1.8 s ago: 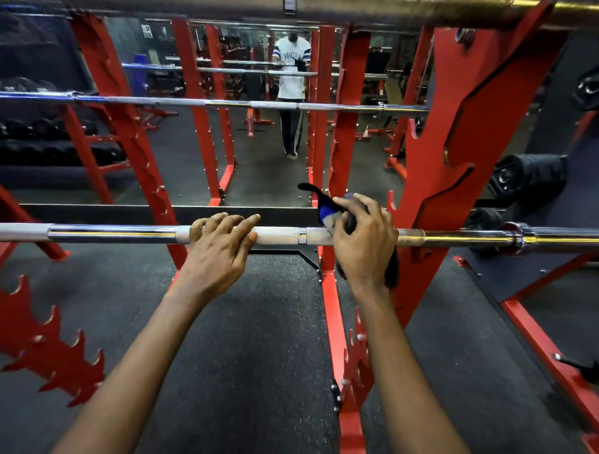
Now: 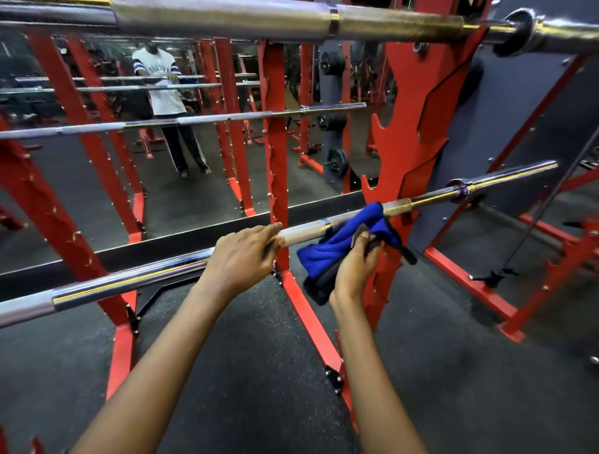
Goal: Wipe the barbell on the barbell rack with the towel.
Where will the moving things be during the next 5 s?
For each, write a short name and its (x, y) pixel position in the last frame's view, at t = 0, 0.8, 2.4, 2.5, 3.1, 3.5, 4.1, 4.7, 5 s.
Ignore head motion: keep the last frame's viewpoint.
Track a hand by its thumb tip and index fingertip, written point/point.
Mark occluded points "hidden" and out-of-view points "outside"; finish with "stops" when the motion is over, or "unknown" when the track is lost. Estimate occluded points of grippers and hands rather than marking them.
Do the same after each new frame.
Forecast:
blue and dark gray towel: (344, 246) (316, 219) hidden hidden (268, 252) (227, 242) (185, 249) (123, 272) (147, 278)
left hand: (277, 240)/(275, 225) (228, 250)/(221, 230) (189, 258)/(188, 244) (190, 258)/(187, 243) (146, 274)/(145, 250) (113, 287)/(117, 258) (68, 293)/(56, 274) (34, 316)/(30, 284) (13, 321)/(5, 293)
right hand: (362, 232)/(356, 230) (319, 206)/(328, 202) unknown

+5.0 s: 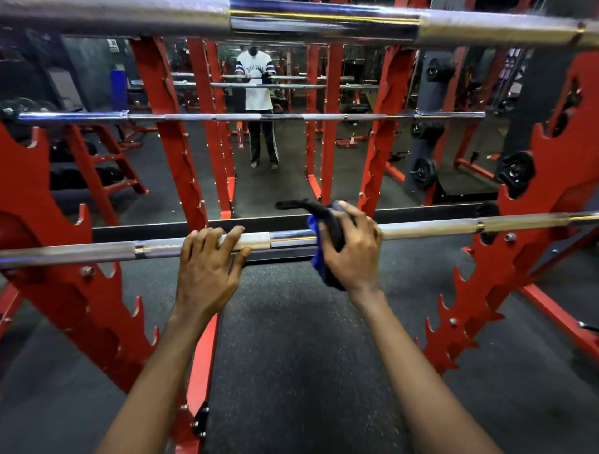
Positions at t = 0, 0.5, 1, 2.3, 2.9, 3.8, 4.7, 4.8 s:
blue and dark gray towel: (329, 239) (292, 240) (309, 242) (265, 244) (229, 245) (131, 249) (94, 252) (90, 253)
left hand: (241, 250)/(235, 229) (221, 249)/(218, 231) (204, 247)/(209, 231) (207, 249)/(212, 228) (119, 255)/(113, 238) (65, 263)/(75, 248) (40, 266)/(38, 250) (42, 269)/(37, 250)
right hand: (326, 226)/(334, 210) (279, 239)/(293, 218) (312, 238)/(336, 244) (257, 237)/(275, 223) (217, 244)/(225, 221) (120, 262)/(128, 233) (79, 252)/(92, 232) (83, 263)/(89, 236)

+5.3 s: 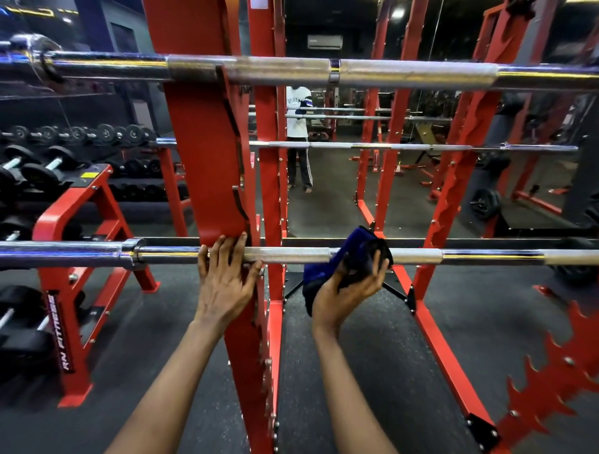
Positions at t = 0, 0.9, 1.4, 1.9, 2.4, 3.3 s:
blue and dark gray towel: (346, 264) (308, 286) (273, 263) (249, 280) (191, 263) (161, 275)
left hand: (256, 263)/(242, 239) (202, 264)/(208, 240) (184, 257)/(191, 234) (181, 252)/(193, 236) (130, 259)/(143, 231) (86, 238)/(106, 237)
right hand: (344, 265)/(374, 259) (315, 269)/(332, 270) (257, 258)/(261, 247) (249, 260)/(238, 253) (185, 267)/(194, 238) (170, 270)/(173, 257)

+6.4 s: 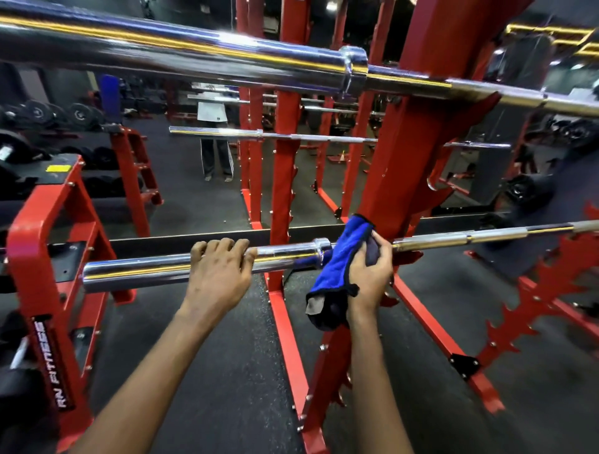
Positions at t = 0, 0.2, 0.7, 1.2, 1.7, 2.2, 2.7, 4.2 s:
blue and dark gray towel: (339, 271) (308, 266) (293, 268) (282, 269) (282, 271) (281, 283) (279, 295) (268, 272)
left hand: (247, 251)/(243, 249) (234, 254)/(233, 245) (211, 257)/(212, 246) (206, 258)/(210, 248) (204, 258)/(211, 247) (201, 253)/(210, 250) (201, 251)/(211, 250) (143, 269)/(149, 250)
right hand: (351, 235)/(358, 226) (311, 236)/(319, 220) (299, 231)/(307, 228) (278, 258)/(288, 237) (284, 271)/(312, 262) unknown

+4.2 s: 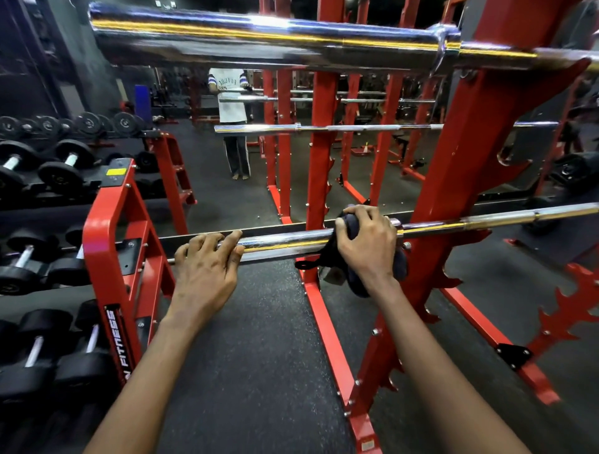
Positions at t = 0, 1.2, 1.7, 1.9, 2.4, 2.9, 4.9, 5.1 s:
blue and dark gray towel: (344, 251) (289, 255) (313, 255) (301, 257) (257, 265) (238, 265) (217, 281) (244, 277)
left hand: (238, 249)/(236, 233) (236, 248)/(232, 235) (235, 248)/(239, 231) (231, 250)/(240, 231) (201, 250)/(215, 235) (194, 250)/(207, 227) (189, 251)/(206, 257) (188, 258)/(208, 233)
right hand: (339, 222)/(345, 217) (285, 237)/(288, 224) (302, 230)/(315, 219) (291, 232)/(302, 220) (260, 246)/(260, 229) (235, 247)/(241, 231) (239, 264)/(246, 251) (257, 243)/(263, 230)

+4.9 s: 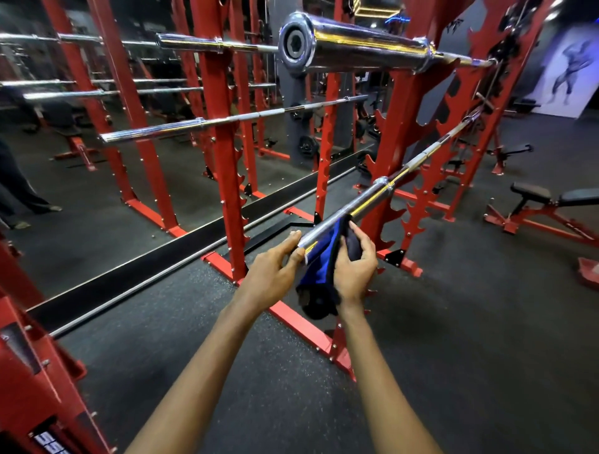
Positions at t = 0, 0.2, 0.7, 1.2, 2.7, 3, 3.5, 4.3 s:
blue and dark gray towel: (326, 267) (337, 255) (346, 247) (345, 238) (347, 240) (343, 241) (333, 220) (238, 177)
left hand: (303, 249)/(308, 251) (305, 256)/(300, 230) (310, 258)/(300, 232) (310, 257)/(301, 233) (291, 262)/(299, 238) (289, 261)/(298, 238) (260, 210)/(268, 194) (149, 162)/(151, 147)
right hand: (342, 242)/(347, 228) (339, 222)/(337, 210) (325, 213)/(323, 212) (335, 203)/(350, 202) (323, 206)/(333, 207) (321, 206)/(332, 210) (322, 178)/(334, 184) (213, 135)/(227, 145)

